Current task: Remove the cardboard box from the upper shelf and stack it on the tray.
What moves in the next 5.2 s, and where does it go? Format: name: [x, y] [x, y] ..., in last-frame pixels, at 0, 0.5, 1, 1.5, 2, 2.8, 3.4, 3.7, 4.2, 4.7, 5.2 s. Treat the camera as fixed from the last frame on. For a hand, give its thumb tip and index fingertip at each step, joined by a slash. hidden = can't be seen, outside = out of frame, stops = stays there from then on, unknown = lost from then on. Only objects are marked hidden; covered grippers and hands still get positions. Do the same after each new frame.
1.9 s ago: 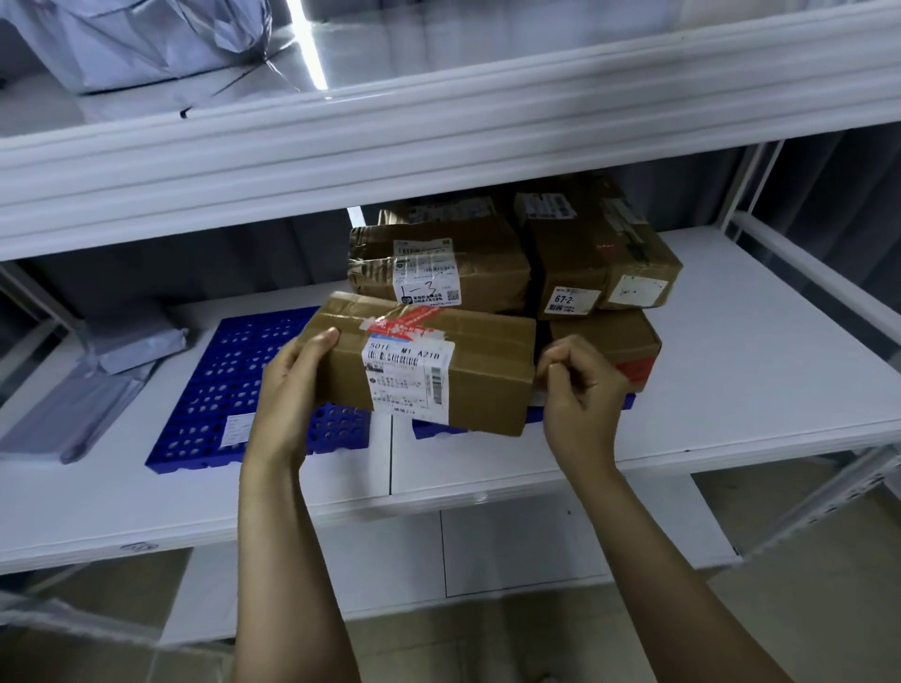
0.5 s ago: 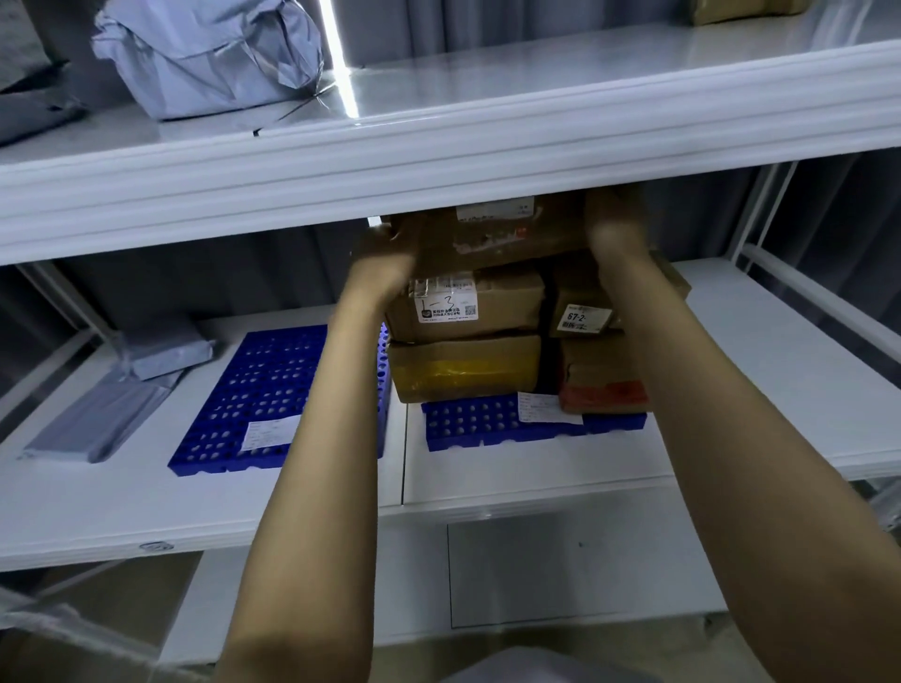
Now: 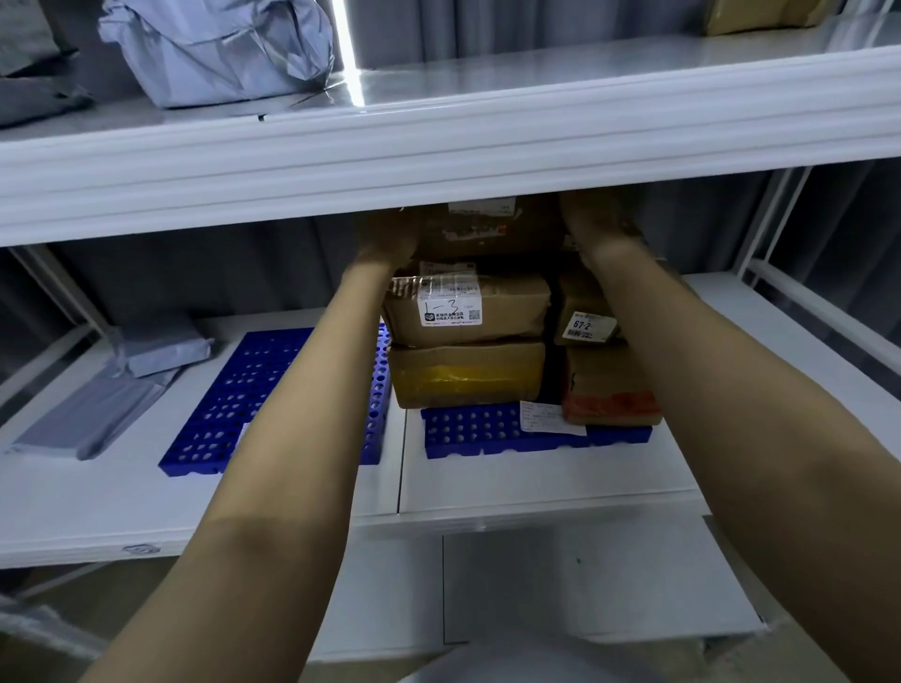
long cardboard box with red tape: [486, 228] [471, 231] [472, 235] [475, 225] [469, 236] [466, 235] [461, 247] [470, 251] stops
left hand: [418, 207]/[417, 205] [402, 208]/[410, 223] [392, 194]/[395, 231] [391, 195]/[393, 222] [406, 237]/[389, 207] [404, 237]/[383, 207] [399, 245]/[379, 227] [414, 295]/[378, 261] [389, 322]/[368, 234] outside outside
right hand: [558, 162]/[565, 156] [537, 176]/[537, 173] [544, 175]/[559, 175] [562, 171]/[567, 188] [556, 179]/[549, 206] [541, 204]/[552, 194] [548, 219]/[562, 196] [532, 246]/[556, 227] [394, 256]/[423, 198] outside outside

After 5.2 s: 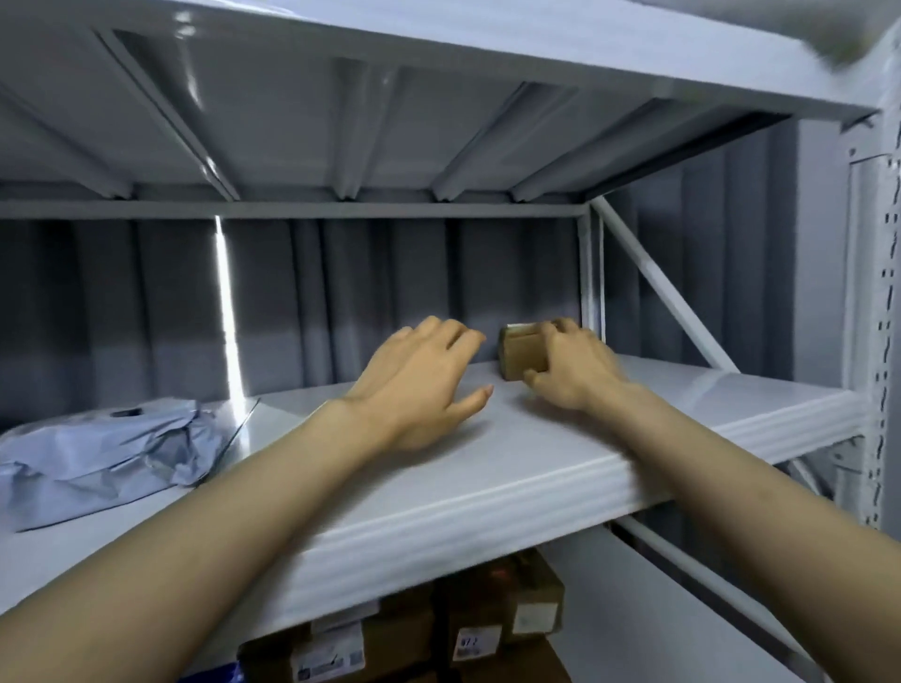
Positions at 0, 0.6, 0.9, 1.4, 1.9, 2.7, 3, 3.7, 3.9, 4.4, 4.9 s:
small crumpled cardboard box: [525, 351] [531, 351] [516, 348] [473, 354] [379, 351] outside outside outside outside outside outside
left hand: [491, 381]/[476, 337] [535, 327]/[504, 326] [508, 311]/[503, 332] [473, 330]/[452, 334] [355, 369]/[319, 368] outside outside outside outside outside outside
right hand: [525, 369]/[540, 330] [545, 337]/[546, 341] [553, 305]/[555, 322] [516, 318]/[518, 334] [423, 349]/[427, 305] outside outside outside outside outside outside

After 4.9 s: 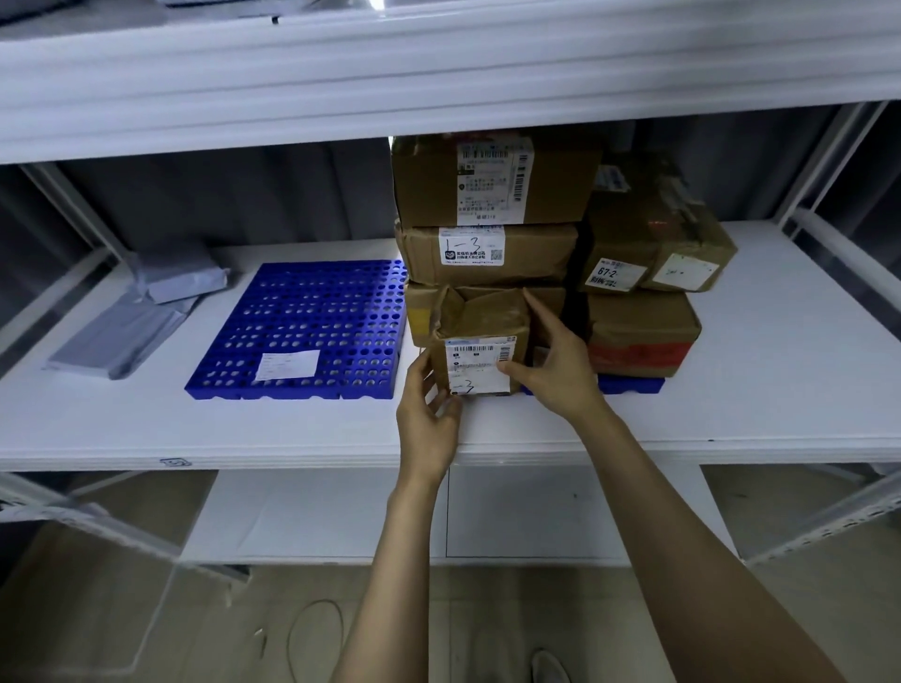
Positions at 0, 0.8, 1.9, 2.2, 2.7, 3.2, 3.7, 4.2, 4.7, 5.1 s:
small crumpled cardboard box: [479, 342] [481, 339] [475, 344] [478, 342] [479, 345] [479, 349] [449, 338] [471, 348] stops
left hand: [464, 391]/[435, 348] [459, 378]/[447, 329] [451, 374]/[425, 360] [455, 374]/[428, 357] [454, 381]/[430, 359] [455, 391]/[408, 355] [494, 367]/[382, 338] [405, 345]/[470, 363] [445, 339]/[444, 353] [448, 355]/[446, 366]
right hand: [498, 364]/[524, 290] [492, 388]/[526, 346] [514, 385]/[529, 359] [526, 376]/[527, 363] [521, 380]/[530, 355] [517, 392]/[524, 366] [497, 378]/[493, 343] [493, 387]/[527, 295] [491, 363]/[510, 272] [514, 375]/[549, 314]

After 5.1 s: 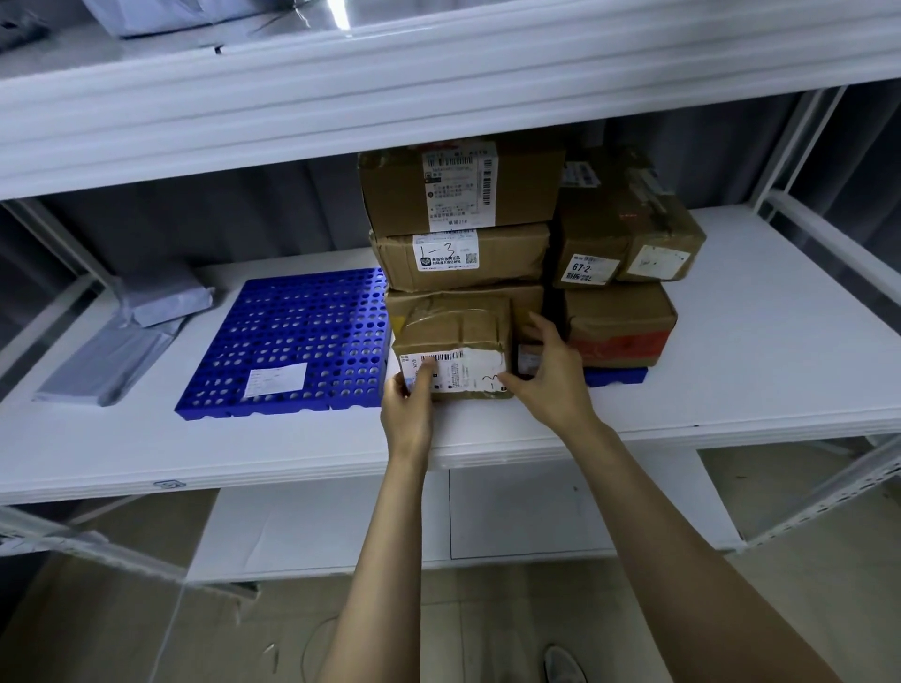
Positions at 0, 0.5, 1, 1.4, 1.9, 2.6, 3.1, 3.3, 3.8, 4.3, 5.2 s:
cardboard box with yellow tape: hidden hidden outside outside outside outside outside outside outside [36, 17] [459, 421]
left hand: [431, 359]/[430, 370] [436, 381]/[405, 367] [426, 390]/[388, 367] [355, 359]/[340, 325] [16, 234]/[49, 181] outside outside outside outside outside [360, 443]/[374, 416]
right hand: [498, 375]/[528, 312] [490, 389]/[526, 328] [507, 378]/[534, 336] [444, 338]/[436, 297] outside/[12, 90] outside outside outside outside outside [492, 449]/[493, 429]

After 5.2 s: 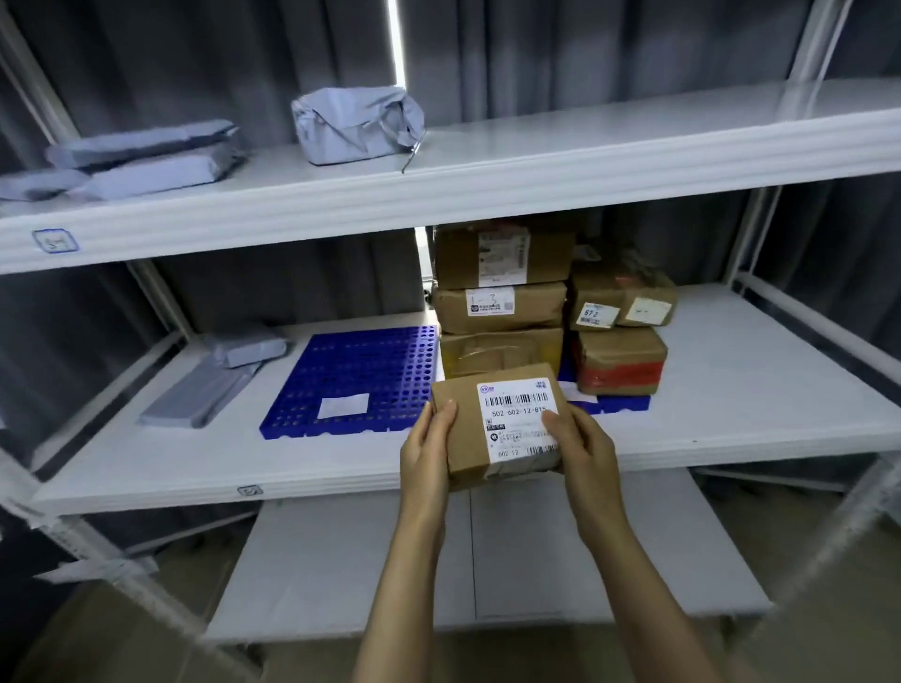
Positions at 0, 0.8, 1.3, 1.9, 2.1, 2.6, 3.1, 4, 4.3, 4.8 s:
cardboard box with yellow tape: [503, 423] [625, 332] [649, 275] [632, 249] [626, 251] [620, 255] [610, 254] stops
left hand: [451, 400]/[452, 395] [605, 328]/[576, 318] [653, 262]/[625, 268] [617, 239]/[608, 254] [611, 243]/[606, 246] [621, 272]/[600, 247] [621, 276]/[592, 241] [609, 332]/[594, 299] [583, 365]/[572, 333] [490, 378]/[492, 343]
right hand: [539, 410]/[538, 402] [702, 315]/[687, 318] [722, 264]/[708, 273] [692, 234]/[695, 252] [687, 237]/[684, 256] [676, 253]/[685, 250] [670, 256]/[676, 243] [677, 303]/[700, 274] [633, 341]/[643, 312] [545, 353]/[538, 337]

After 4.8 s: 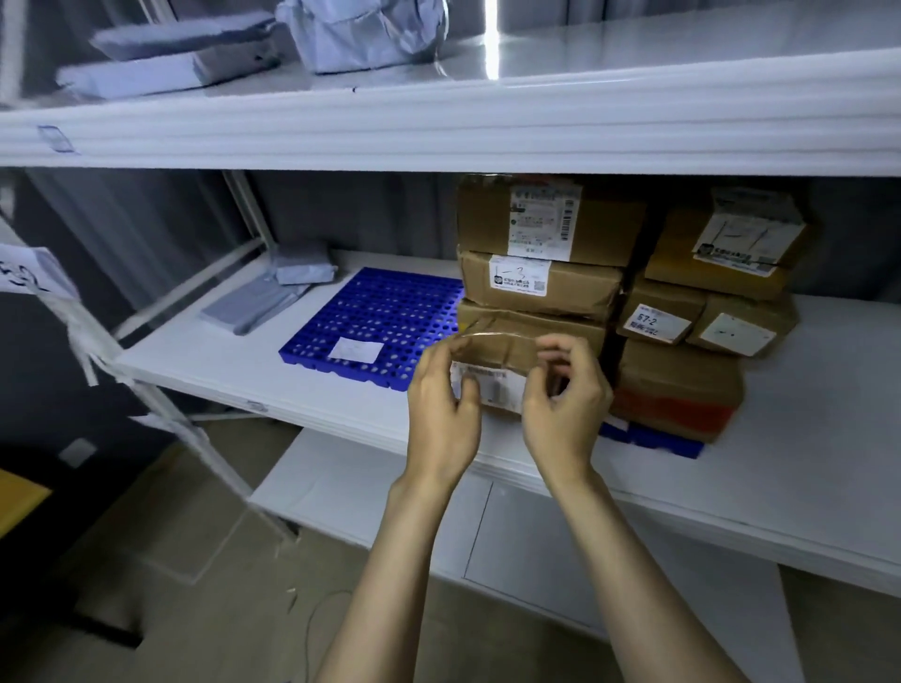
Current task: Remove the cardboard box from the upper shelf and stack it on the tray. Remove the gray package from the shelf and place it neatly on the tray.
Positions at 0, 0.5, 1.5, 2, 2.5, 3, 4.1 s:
small gray package with label: [303, 263] [303, 263] [303, 263] [303, 263] [298, 254] [294, 252] [335, 279]
left hand: [463, 377]/[475, 336] [304, 346]/[312, 320] [223, 330]/[221, 311] [278, 280]/[263, 250] [286, 285]/[295, 263] [288, 272]/[286, 256] [320, 300]/[329, 313]
right hand: [544, 365]/[538, 342] [364, 336]/[359, 324] [267, 314]/[256, 301] [274, 305]/[269, 292] [284, 305]/[284, 290] [280, 306]/[276, 293] [322, 292]/[343, 278]

